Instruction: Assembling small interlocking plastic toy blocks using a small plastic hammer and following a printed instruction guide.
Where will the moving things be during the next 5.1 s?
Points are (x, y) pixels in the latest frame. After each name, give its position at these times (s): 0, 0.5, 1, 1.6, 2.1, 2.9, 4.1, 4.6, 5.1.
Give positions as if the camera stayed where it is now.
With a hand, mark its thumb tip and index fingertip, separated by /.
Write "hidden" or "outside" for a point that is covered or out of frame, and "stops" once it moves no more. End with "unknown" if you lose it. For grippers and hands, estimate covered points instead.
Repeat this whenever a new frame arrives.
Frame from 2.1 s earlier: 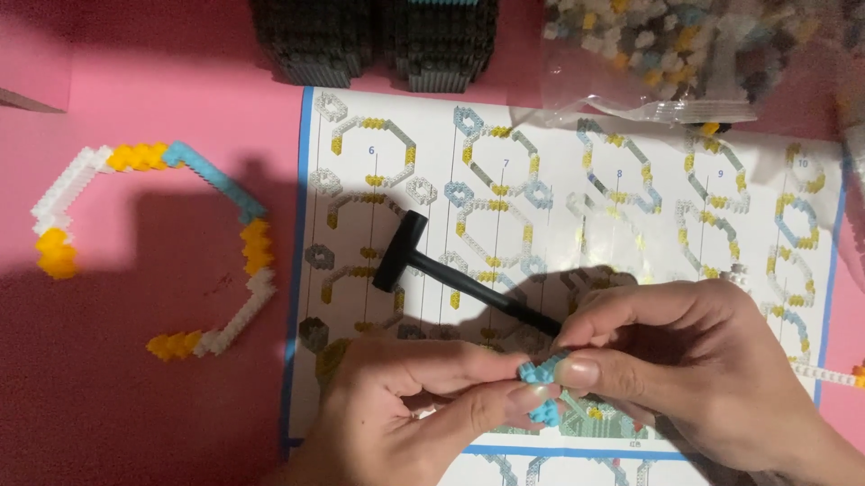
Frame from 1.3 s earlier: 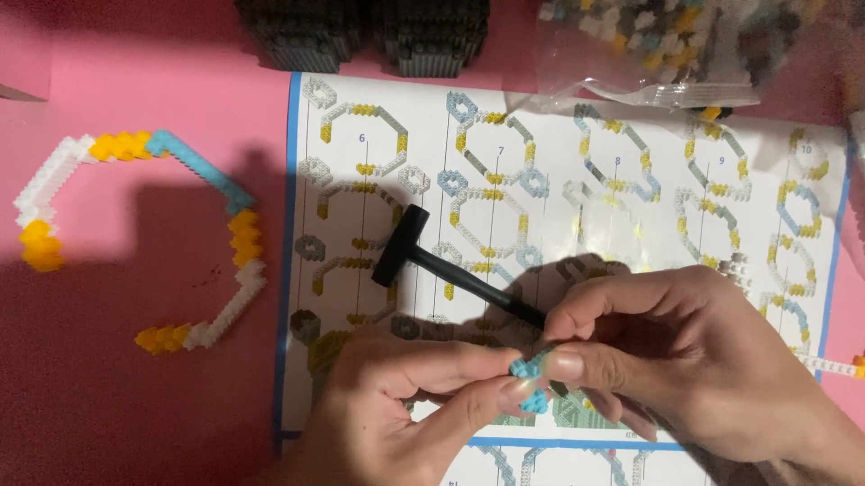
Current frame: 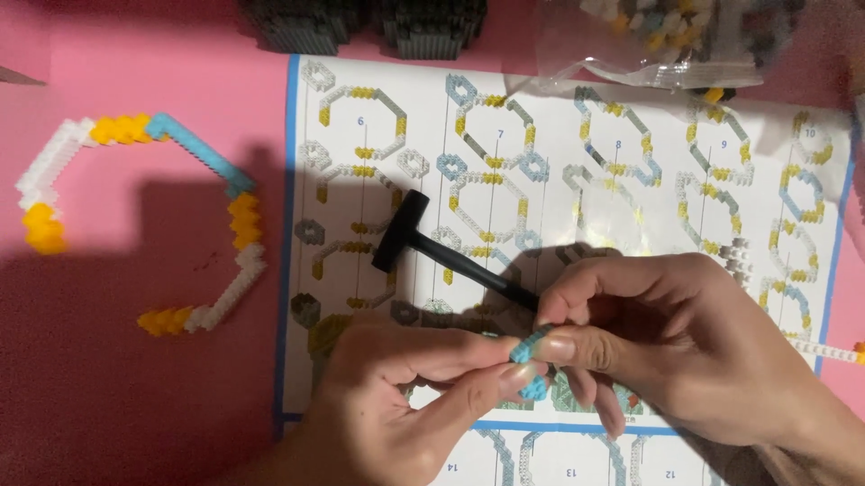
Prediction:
small black plastic hammer: (459, 263) (459, 263) (499, 235) (615, 233) (578, 265) (461, 262) stops
light blue block assembly: (530, 367) (511, 338) (503, 343) (459, 303) (458, 299) (540, 407) (500, 354) (538, 389) (552, 372)
left hand: (532, 374)/(524, 378) (511, 367)/(515, 318) (508, 358)/(502, 338) (509, 357)/(480, 256) (506, 362)/(459, 262) (568, 431)/(523, 400) (509, 364)/(497, 332) (571, 401)/(581, 375) (565, 401)/(558, 361)
right hand: (539, 343)/(544, 356) (574, 350)/(563, 321) (620, 276)/(640, 264) (780, 218)/(802, 349) (720, 230)/(746, 336) (526, 313)/(546, 289) outside outside outside

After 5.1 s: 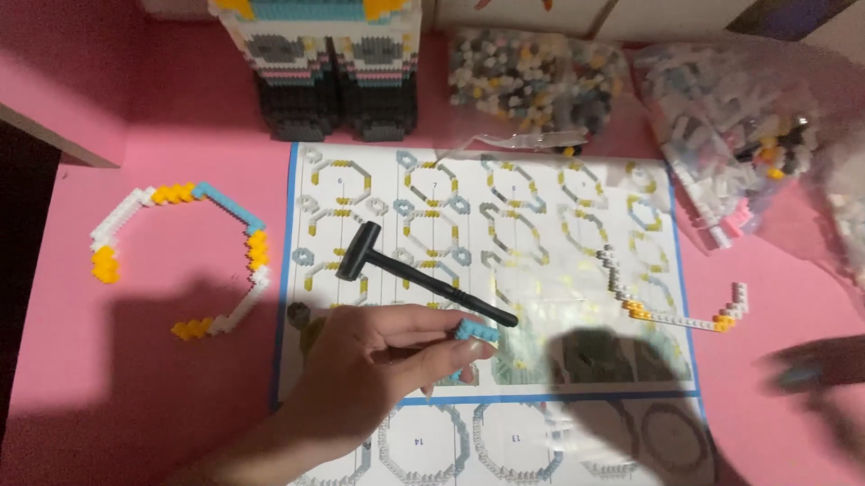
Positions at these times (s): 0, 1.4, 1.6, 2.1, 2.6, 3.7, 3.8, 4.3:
light blue block assembly: (472, 340) (440, 304) (449, 309) (457, 322) (458, 333) (457, 339) (459, 341) (458, 323)
short light blue block: (797, 375) (523, 324) (497, 325) (488, 337) (481, 350) (471, 342) (473, 344) (465, 322)
left hand: (478, 353)/(479, 337) (439, 317)/(441, 306) (443, 320)/(453, 310) (445, 328)/(471, 314) (447, 332)/(474, 340) (444, 336)/(468, 343) (448, 337)/(465, 346) (442, 324)/(469, 332)
right hand: (678, 416)/(681, 396) (531, 323)/(518, 320) (506, 327)/(494, 326) (492, 333)/(488, 354) (491, 349)/(483, 360) (481, 344)/(471, 347) (481, 347)/(477, 347) (496, 322)/(485, 326)

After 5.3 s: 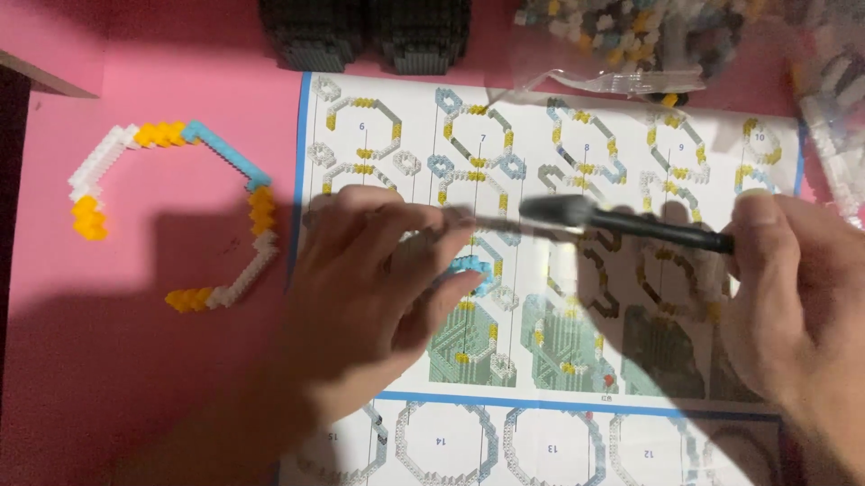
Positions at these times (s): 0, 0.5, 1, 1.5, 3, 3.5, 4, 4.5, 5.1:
small black plastic hammer: (635, 227) (571, 277) (490, 242) (459, 261) (476, 267) stops
light blue block assembly: (466, 270) (464, 275) (513, 337) (543, 403) (520, 348) (528, 349) (496, 291) (489, 290) (501, 307)
left hand: (480, 274)/(466, 228) (451, 260)/(453, 257) (527, 356)/(487, 328) (525, 401)/(515, 387) (489, 302)/(506, 309) (490, 268)/(511, 281) (480, 231)/(498, 248) (485, 226)/(500, 239) (474, 248)/(484, 257)
right hand: (763, 200)/(754, 292) (676, 233)/(708, 309) (576, 274)/(578, 256) (507, 290)/(532, 273) (549, 377)/(535, 356) (542, 420)/(524, 378) unknown

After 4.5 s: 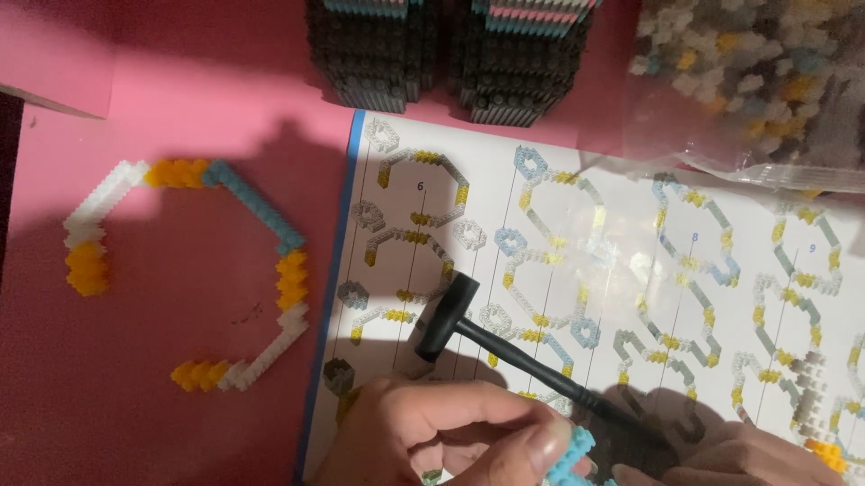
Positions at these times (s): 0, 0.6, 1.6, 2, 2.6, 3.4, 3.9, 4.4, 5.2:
light blue block assembly: (570, 459) (579, 469) outside outside outside (597, 462) (563, 466) (564, 484) (560, 484)
left hand: (575, 374)/(582, 371) (549, 382)/(554, 380) (611, 473)/(614, 451) outside/(614, 461) (572, 465)/(578, 452) (560, 429)/(568, 413) (531, 413)/(563, 418) (545, 392)/(540, 462) (573, 410)/outside

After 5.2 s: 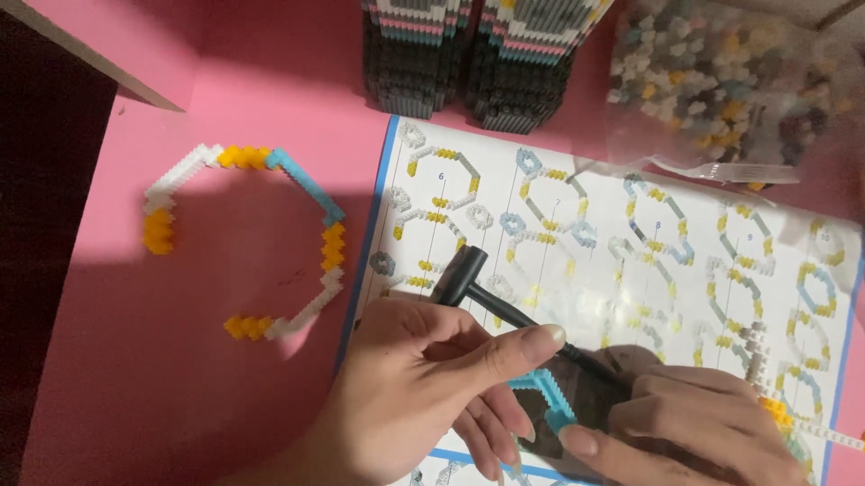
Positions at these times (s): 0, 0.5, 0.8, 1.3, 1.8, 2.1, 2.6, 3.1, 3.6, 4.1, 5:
light blue block assembly: (547, 393) (553, 399) (558, 410) (595, 392) (598, 406) (600, 415) (597, 428) (593, 445) (586, 436) stops
tiny light blue block: hidden hidden hidden (660, 357) (641, 353) (639, 367) (631, 363) (608, 408) (600, 421) (595, 422) (595, 427)
left hand: (557, 332)/(514, 407) (565, 347)/(520, 417) (569, 369)/(548, 394) (568, 408)/(573, 331) (566, 396)/(568, 372) (572, 417)/(573, 390) (577, 453)/(560, 420) (578, 463)/(562, 431) (575, 455)/(562, 423) (581, 465)/(574, 434) (579, 467)/(581, 428)
right hand: (585, 443)/(557, 427) (594, 432)/(560, 415) (610, 439)/(587, 418) (652, 365)/(669, 352) (652, 359)/(644, 347) (641, 380)/(643, 365) (631, 381)/(642, 360) (607, 421)/(596, 390) (602, 438)/(584, 394) (604, 443)/(590, 407) (603, 442)/(592, 410)

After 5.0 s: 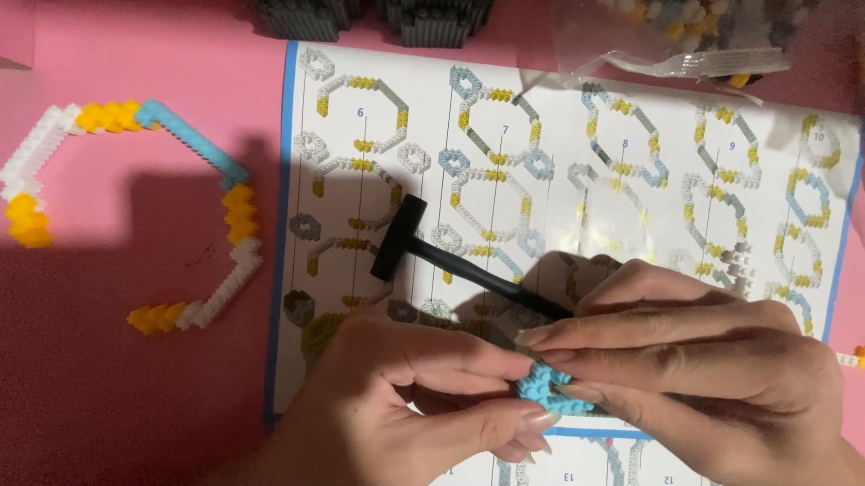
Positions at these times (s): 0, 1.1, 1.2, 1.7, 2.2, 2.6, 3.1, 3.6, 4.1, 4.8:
small black plastic hammer: (470, 273) (470, 273) (470, 273) (470, 273) (470, 273) (537, 213) (618, 290) (624, 281) (566, 172) (467, 275)
light blue block assembly: (547, 393) (535, 402) (533, 408) (551, 417) (546, 387) (520, 325) (505, 338) (501, 341) (494, 328) (547, 397)
left hand: (540, 427)/(543, 381) (549, 429)/(498, 431) (547, 432)/(527, 417) (547, 449)/(541, 398) (542, 409)/(536, 381) (496, 321)/(507, 305) (494, 309)/(445, 341) (485, 307)/(464, 333) (520, 374)/(494, 301) (565, 394)/(528, 380)
right hand: (570, 393)/(555, 359) (570, 411)/(532, 375) (564, 413)/(531, 375) (576, 432)/(544, 374) (561, 340)/(565, 285) (648, 255)/(638, 210) (736, 233)/(789, 337) (761, 227)/(795, 343) (662, 243)/(660, 245) (531, 334)/(556, 292)

